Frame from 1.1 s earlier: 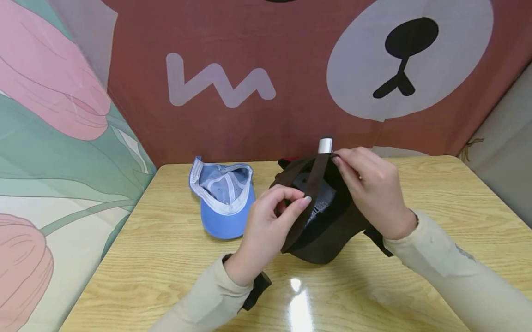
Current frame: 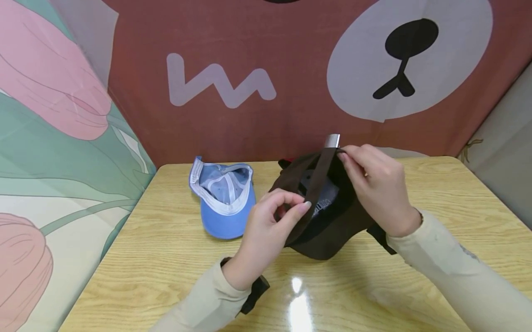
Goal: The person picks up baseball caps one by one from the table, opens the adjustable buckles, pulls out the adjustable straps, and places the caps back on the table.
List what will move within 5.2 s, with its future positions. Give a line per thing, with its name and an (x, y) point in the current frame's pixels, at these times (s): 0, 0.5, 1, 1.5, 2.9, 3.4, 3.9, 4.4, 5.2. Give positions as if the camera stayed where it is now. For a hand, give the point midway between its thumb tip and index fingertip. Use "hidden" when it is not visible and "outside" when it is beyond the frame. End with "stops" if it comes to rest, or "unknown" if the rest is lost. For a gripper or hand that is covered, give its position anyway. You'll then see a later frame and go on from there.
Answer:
dark brown baseball cap: (322, 204) (324, 199) (315, 201) (310, 196) (311, 193) (310, 187) (308, 187) (308, 186) (347, 181)
left hand: (309, 206) (274, 190) (271, 183) (263, 186) (275, 213) (273, 210) stops
right hand: (343, 154) (354, 151) (350, 157) (355, 152) (365, 149) (365, 174) (356, 208) (351, 233) (377, 227)

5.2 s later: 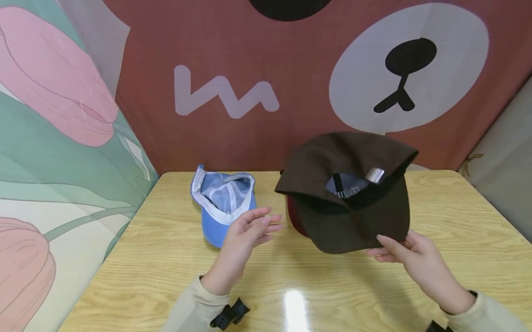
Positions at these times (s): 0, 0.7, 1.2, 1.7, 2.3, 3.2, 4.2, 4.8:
dark brown baseball cap: (349, 191) (389, 189) (401, 189) (410, 188) (413, 190) (420, 195) (422, 203) (420, 206)
left hand: (273, 215) (266, 220) (267, 222) (265, 224) stops
right hand: (379, 237) (411, 238) (421, 235) (425, 232) (426, 231) (431, 228) (436, 230) unknown

